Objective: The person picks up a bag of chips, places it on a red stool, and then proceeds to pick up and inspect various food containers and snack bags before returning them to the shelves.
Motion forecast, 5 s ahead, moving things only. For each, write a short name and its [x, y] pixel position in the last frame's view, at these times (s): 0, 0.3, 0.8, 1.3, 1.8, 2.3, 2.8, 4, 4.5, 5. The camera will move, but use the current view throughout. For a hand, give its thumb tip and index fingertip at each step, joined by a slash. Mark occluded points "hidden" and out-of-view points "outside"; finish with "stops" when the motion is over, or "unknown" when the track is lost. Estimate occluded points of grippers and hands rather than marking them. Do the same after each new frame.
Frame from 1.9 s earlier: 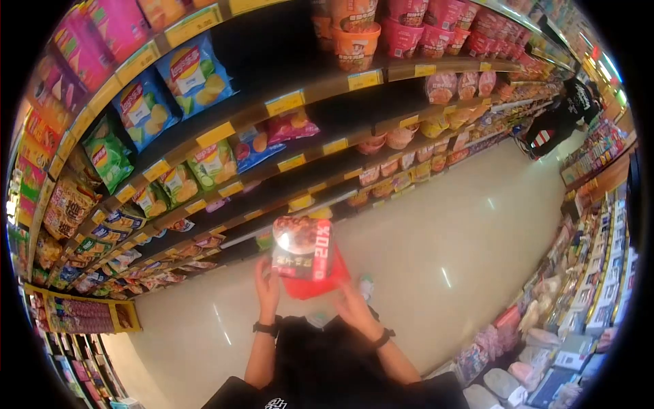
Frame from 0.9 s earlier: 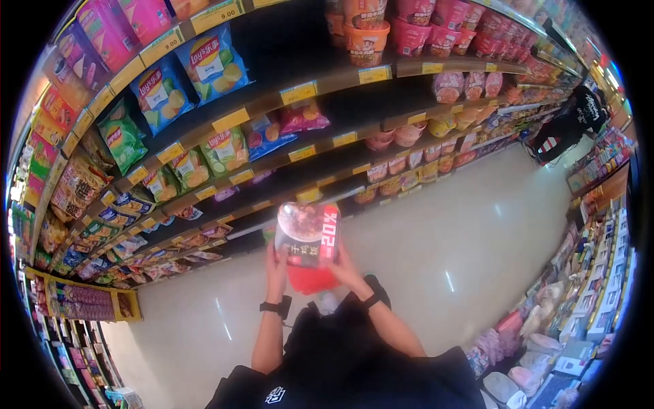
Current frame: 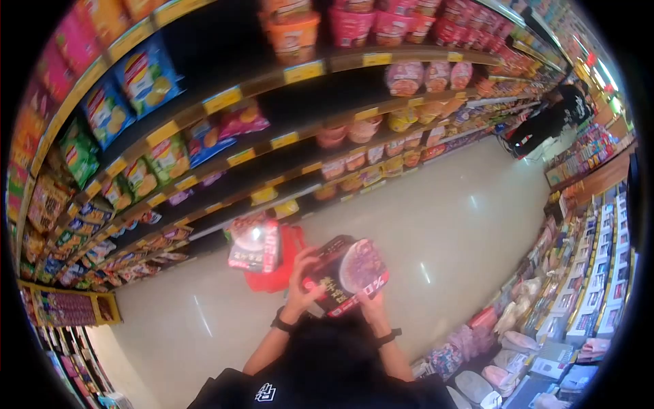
black and red instant rice box: [345, 276] [398, 258] [385, 207] [369, 126] [360, 105] hidden hidden hidden hidden hidden
black and red instant rice box: [253, 245] [253, 245] [253, 245] [253, 245] [253, 245] [253, 245] [253, 245] [253, 245] [251, 244] [257, 205]
left hand: [326, 285]/[319, 259] [383, 254]/[375, 230] [375, 214]/[359, 206] [366, 138]/[351, 122] [345, 103]/[337, 98] [328, 121]/[324, 121] [331, 112]/[327, 112] [312, 213]/[305, 219] [262, 263]/[256, 268] [271, 227]/[264, 229]
right hand: [358, 292]/[370, 271] [413, 270]/[418, 255] [412, 215]/[418, 208] [391, 135]/[396, 129] [375, 98]/[380, 90] [368, 99]/[370, 90] [370, 109]/[366, 103] [352, 186]/[335, 182] [276, 229]/[267, 219] [287, 199]/[282, 189]

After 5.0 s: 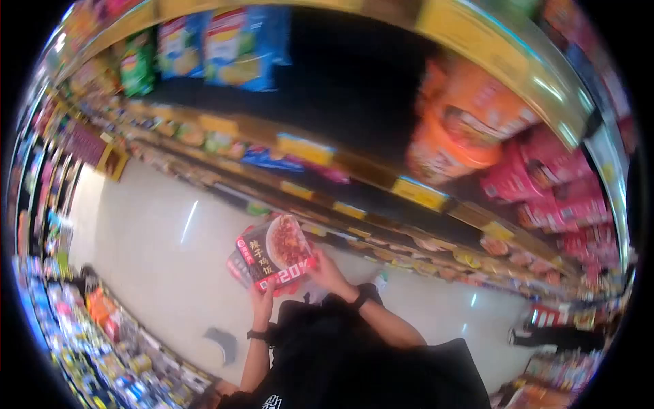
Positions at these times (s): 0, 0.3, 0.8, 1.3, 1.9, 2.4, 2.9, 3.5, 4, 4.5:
black and red instant rice box: [276, 251] [387, 240] [447, 235] hidden hidden [457, 227] stops
black and red instant rice box: [238, 268] [238, 268] [238, 268] [238, 268] [238, 268] [238, 268] [257, 262] [261, 264] [330, 257] [385, 208]
left hand: [272, 280]/[266, 271] [366, 268]/[362, 250] [430, 238]/[424, 219] [437, 223]/[428, 214] [390, 228]/[384, 219] [341, 250]/[324, 229] [257, 281]/[239, 279] [262, 284]/[254, 276] [321, 284]/[315, 254] [376, 212]/[372, 183]
right hand: [305, 269]/[310, 254] [392, 269]/[409, 252] [447, 249]/[465, 241] [458, 233]/[472, 228] [452, 245]/[457, 243] [432, 253]/[455, 239] [307, 264]/[306, 254] [276, 271]/[281, 255] [358, 275]/[370, 264] [418, 221]/[429, 214]

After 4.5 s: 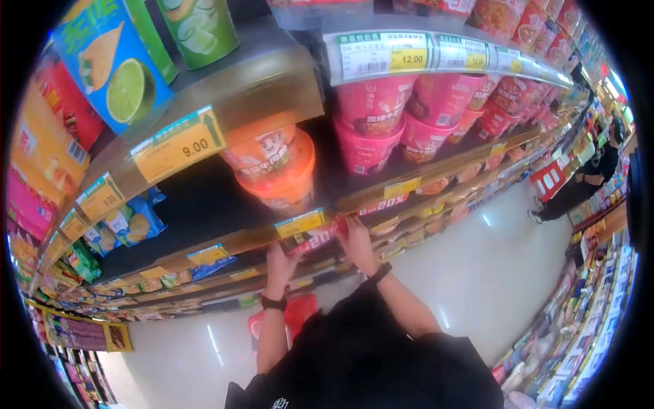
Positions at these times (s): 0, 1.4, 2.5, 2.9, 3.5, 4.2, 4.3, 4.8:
black and red instant rice box: [264, 339] [264, 339] [270, 342] [278, 316] [325, 227] [323, 221] stops
left hand: [302, 250]/[283, 232] [293, 313]/[284, 306] [277, 355]/[275, 358] [289, 342]/[273, 332] [305, 238]/[294, 228] [302, 261]/[288, 254] [306, 288]/[295, 280] [330, 335]/[326, 332]
right hand: [338, 231]/[343, 219] [291, 250]/[293, 227] [280, 334]/[279, 327] [305, 312]/[304, 296] [348, 223]/[356, 214] [353, 250]/[357, 246] [353, 273]/[355, 270] [353, 306]/[350, 303]

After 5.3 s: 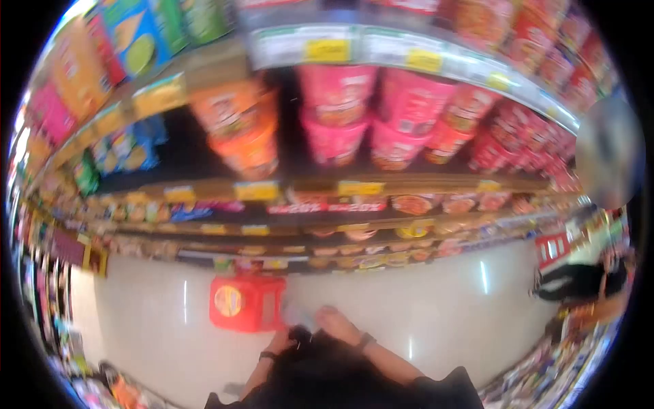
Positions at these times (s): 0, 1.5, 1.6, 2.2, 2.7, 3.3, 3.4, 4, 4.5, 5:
left hand: [296, 340]/[298, 332] [206, 396]/[204, 392] [206, 396]/[203, 392] [166, 372]/[168, 370] [132, 340]/[133, 338] [104, 309]/[105, 305] [105, 309]/[105, 305] [80, 254]/[78, 247] [75, 214]/[74, 207] [76, 221]/[75, 213]
right hand: [320, 321]/[318, 318] [197, 397]/[199, 395] [192, 399]/[194, 397] [152, 359]/[155, 359] [118, 330]/[120, 328] [97, 300]/[99, 298] [95, 297]/[97, 296] [79, 237]/[80, 229] [75, 212]/[78, 205] [79, 223]/[80, 218]

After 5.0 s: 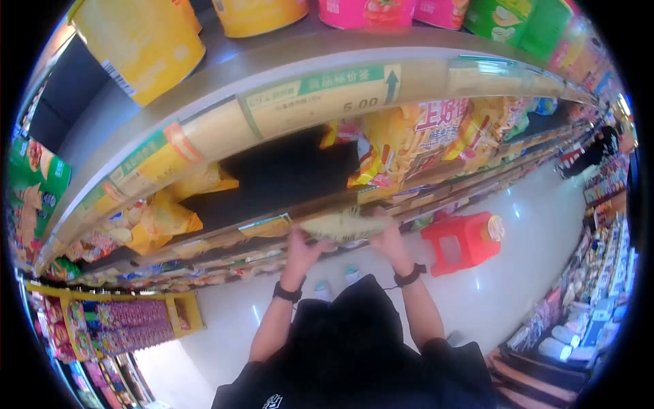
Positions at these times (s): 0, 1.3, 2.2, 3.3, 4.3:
green rice cracker pouch: [342, 225] [414, 320] [476, 304] [495, 252] [498, 247]
left hand: [327, 243]/[308, 227] [403, 308]/[410, 304] [479, 294]/[482, 293] [492, 250]/[490, 251] [504, 255]/[502, 242]
right hand: [364, 234]/[365, 223] [431, 337]/[436, 332] [491, 313]/[494, 312] [511, 254]/[510, 251] [507, 258]/[514, 241]

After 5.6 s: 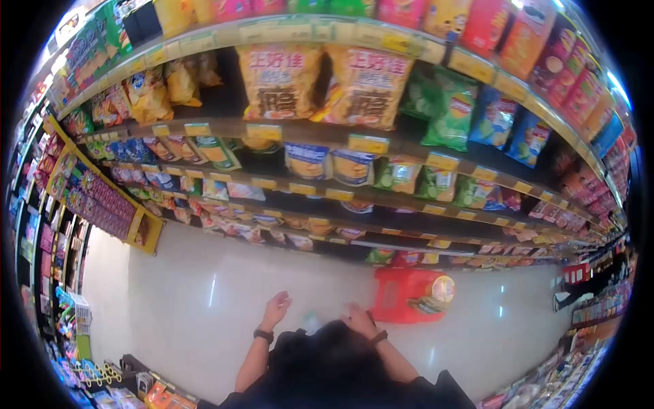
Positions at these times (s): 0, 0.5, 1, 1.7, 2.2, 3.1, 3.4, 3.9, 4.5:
blue rice cracker pouch: [308, 162] [308, 162] [308, 162] [294, 172] [275, 246] [340, 331] [367, 348] [398, 330] [436, 331]
left hand: [291, 299]/[287, 293] [265, 297]/[263, 293] [278, 162]/[274, 150] [263, 178]/[261, 173] [262, 230]/[265, 226] [332, 314]/[333, 312] [360, 333]/[359, 331] [392, 319]/[390, 318] [427, 324]/[426, 324]
right hand: [340, 317]/[345, 305] [310, 290]/[311, 282] [322, 164]/[335, 149] [309, 189]/[311, 185] [283, 266]/[287, 266] [348, 352]/[353, 351] [377, 366]/[381, 366] [405, 346]/[407, 346] [446, 343]/[448, 342]

